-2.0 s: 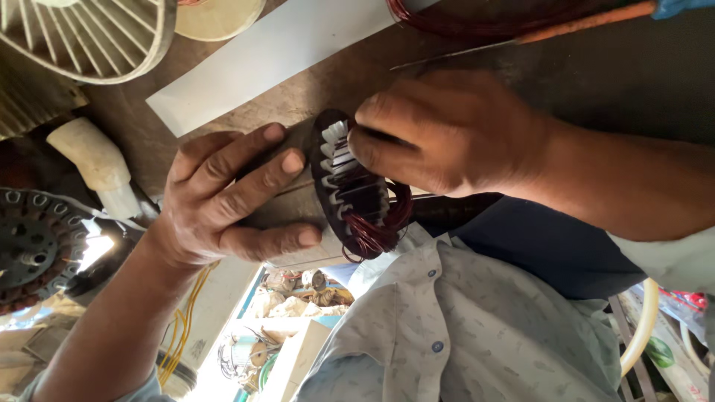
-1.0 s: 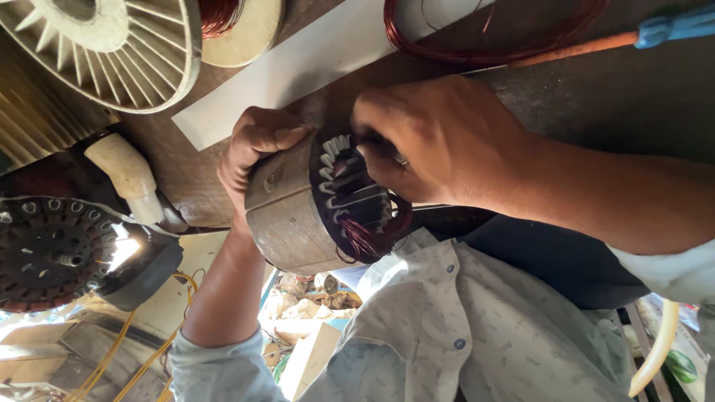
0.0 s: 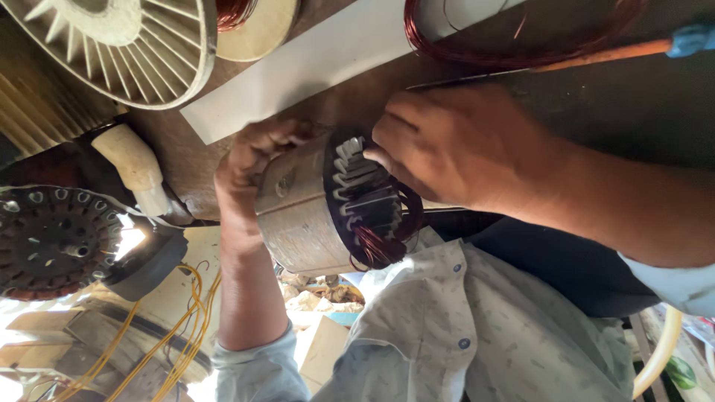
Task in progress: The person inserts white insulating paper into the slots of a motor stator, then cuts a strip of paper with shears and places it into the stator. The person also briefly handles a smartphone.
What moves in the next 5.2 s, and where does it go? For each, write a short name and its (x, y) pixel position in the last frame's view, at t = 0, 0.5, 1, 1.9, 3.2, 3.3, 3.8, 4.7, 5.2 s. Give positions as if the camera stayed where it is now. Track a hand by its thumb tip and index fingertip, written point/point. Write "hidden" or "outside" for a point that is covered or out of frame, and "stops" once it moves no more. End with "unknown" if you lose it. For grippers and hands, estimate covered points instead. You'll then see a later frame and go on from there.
metal motor stator with copper windings: (332, 201) (328, 203) (329, 199) (338, 201) (476, 95) (480, 92) (458, 74) (418, 23) outside
left hand: (312, 175)/(303, 136) (297, 193)/(287, 148) (299, 185)/(285, 146) (303, 190)/(287, 145) (399, 115)/(330, 54) (405, 109)/(333, 45) (373, 100)/(334, 71) (372, 71)/(383, 42) (350, 63)/(343, 23)
right hand: (375, 158)/(396, 140) (356, 186)/(391, 138) (391, 153)/(395, 137) (385, 151)/(407, 127) (510, 43)/(501, 20) (510, 42)/(501, 19) (490, 35)/(474, 10) outside outside

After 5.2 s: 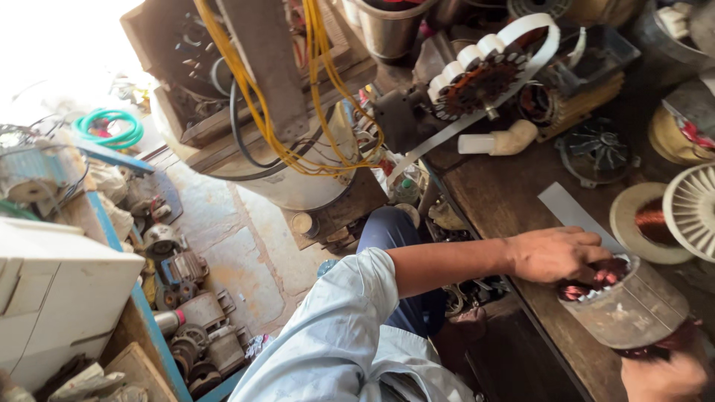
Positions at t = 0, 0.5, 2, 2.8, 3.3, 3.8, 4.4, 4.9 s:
metal motor stator with copper windings: (623, 301) (622, 304) (582, 337) (633, 369) (629, 356) (626, 345) (633, 355) (624, 327)
left hand: (581, 286)/(605, 281) (573, 294)/(580, 286) (570, 288)/(615, 288) (565, 294)/(604, 277) (574, 294)/(608, 277) (581, 299)/(616, 280) (584, 299)/(612, 282) (572, 289)/(578, 279)
right hand: (614, 321)/(623, 305) (613, 326)/(620, 307) (592, 378)/(611, 356) (702, 397)/(705, 389) (627, 353)/(642, 345) (618, 346)/(622, 331) (632, 355)/(650, 339) (612, 333)/(616, 320)

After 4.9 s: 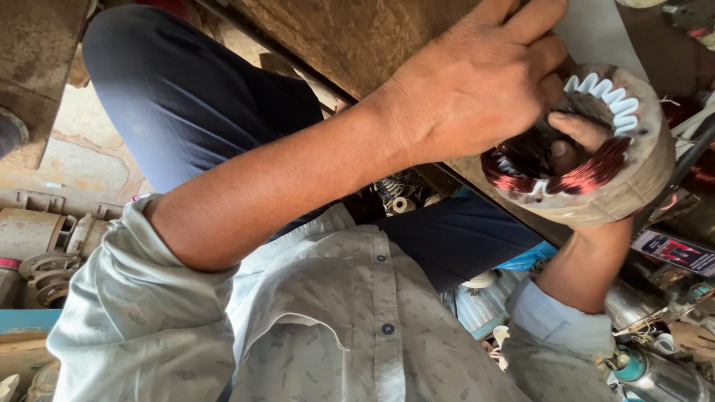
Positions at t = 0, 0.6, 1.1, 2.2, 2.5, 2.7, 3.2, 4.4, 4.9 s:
metal motor stator with copper windings: (581, 145) (587, 141) (588, 137) (586, 140) (586, 140) (584, 139) (593, 147) (556, 183) (578, 173)
left hand: (521, 106)/(531, 80) (516, 96)/(548, 78) (552, 68)/(585, 39) (531, 84)/(534, 83) (526, 79)/(539, 76) (530, 70)/(536, 61) (577, 72)/(593, 51) (520, 103)/(637, 110) (553, 106)/(646, 94)
right hand: (552, 135)/(561, 112) (534, 164)/(547, 110) (568, 120)/(608, 83) (559, 144)/(572, 127) (558, 143)/(569, 129) (557, 145)/(577, 125) (570, 145)/(651, 116) (593, 183)/(612, 172) (605, 204)/(621, 192)

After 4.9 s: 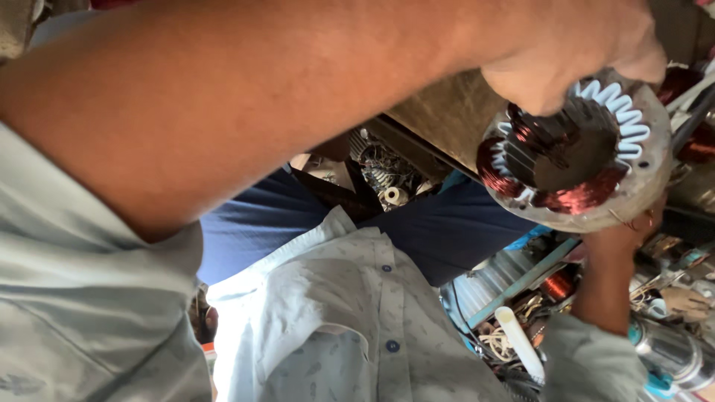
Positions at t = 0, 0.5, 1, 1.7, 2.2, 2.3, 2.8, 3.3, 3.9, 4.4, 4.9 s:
metal motor stator with copper windings: (575, 151) (581, 150) (580, 151) (505, 147) (493, 130) (488, 147) (496, 157) (514, 154) (500, 150) (500, 150) (492, 128)
left hand: (551, 87)/(643, 70) (554, 80)/(639, 76) (552, 74)/(627, 57) (454, 73)/(466, 63) (396, 86)/(484, 35) (389, 62)/(490, 35) (451, 107)/(515, 63) (445, 144)/(522, 76) (431, 137)/(514, 62) (465, 107)/(495, 49) (489, 115)/(499, 68)
right hand: (600, 178)/(615, 166) (575, 198)/(618, 162) (555, 189)/(602, 176) (557, 189)/(548, 179) (537, 148)/(577, 124) (539, 149)/(577, 119) (514, 156)/(549, 119) (524, 146)/(563, 140) (513, 156)/(538, 142) (520, 161)/(545, 141) (500, 132)/(507, 127)

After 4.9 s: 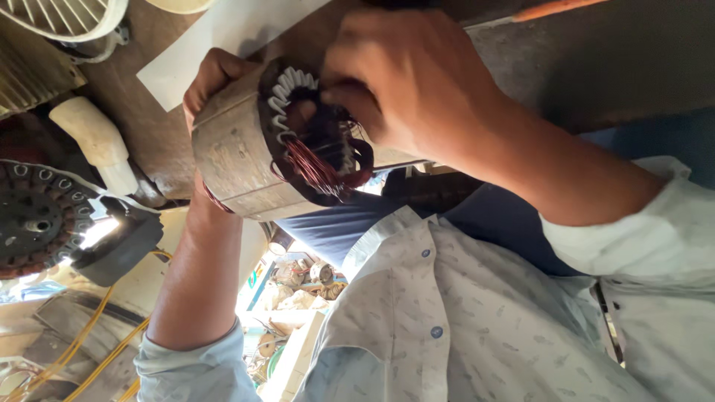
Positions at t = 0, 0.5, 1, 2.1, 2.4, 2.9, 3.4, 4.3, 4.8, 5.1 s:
metal motor stator with copper windings: (277, 138) (284, 143) (285, 142) (457, 28) (460, 36) (435, 53) (414, 62) (471, 7) (349, 95) (365, 89)
left hand: (314, 103)/(268, 85) (277, 140)/(264, 83) (246, 200)/(227, 111) (343, 75)/(264, 16) (333, 68)/(268, 32) (320, 77)/(262, 9) (316, 97)/(273, 32) (305, 61)/(272, 20) (323, 57)/outside (319, 61)/(282, 2)
right hand: (338, 101)/(345, 86) (338, 85)/(351, 65) (341, 89)/(344, 87) outside outside outside (464, 17)/outside outside (349, 129)/(320, 49) (380, 87)/(342, 8)

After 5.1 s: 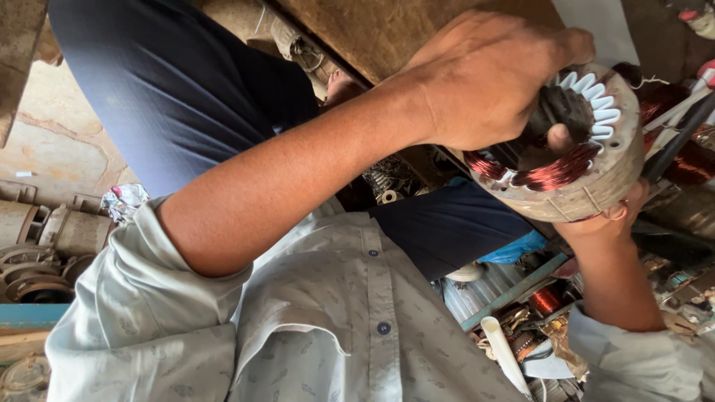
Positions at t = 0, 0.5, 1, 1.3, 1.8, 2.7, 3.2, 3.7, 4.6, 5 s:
metal motor stator with copper windings: (556, 143) (556, 144) (554, 144) (556, 146) (555, 144) (566, 147) (510, 134) (357, 90) (396, 121) (427, 132)
left hand: (530, 86)/(588, 55) (520, 89)/(586, 49) (522, 88)/(587, 52) (516, 88)/(583, 58) (518, 83)/(562, 55) (542, 79)/(571, 59) (483, 94)/(530, 68) (371, 47)/outside (357, 79)/(361, 34) (409, 122)/(397, 48)
right hand: (549, 145)/(600, 108) (573, 200)/(571, 205) (540, 145)/(546, 131) (545, 175)/(558, 163) (534, 171)/(553, 152) (544, 156)/(563, 128) (525, 195)/(520, 199) (477, 164)/(517, 141) (428, 151)/(501, 110) (434, 159)/(505, 97)

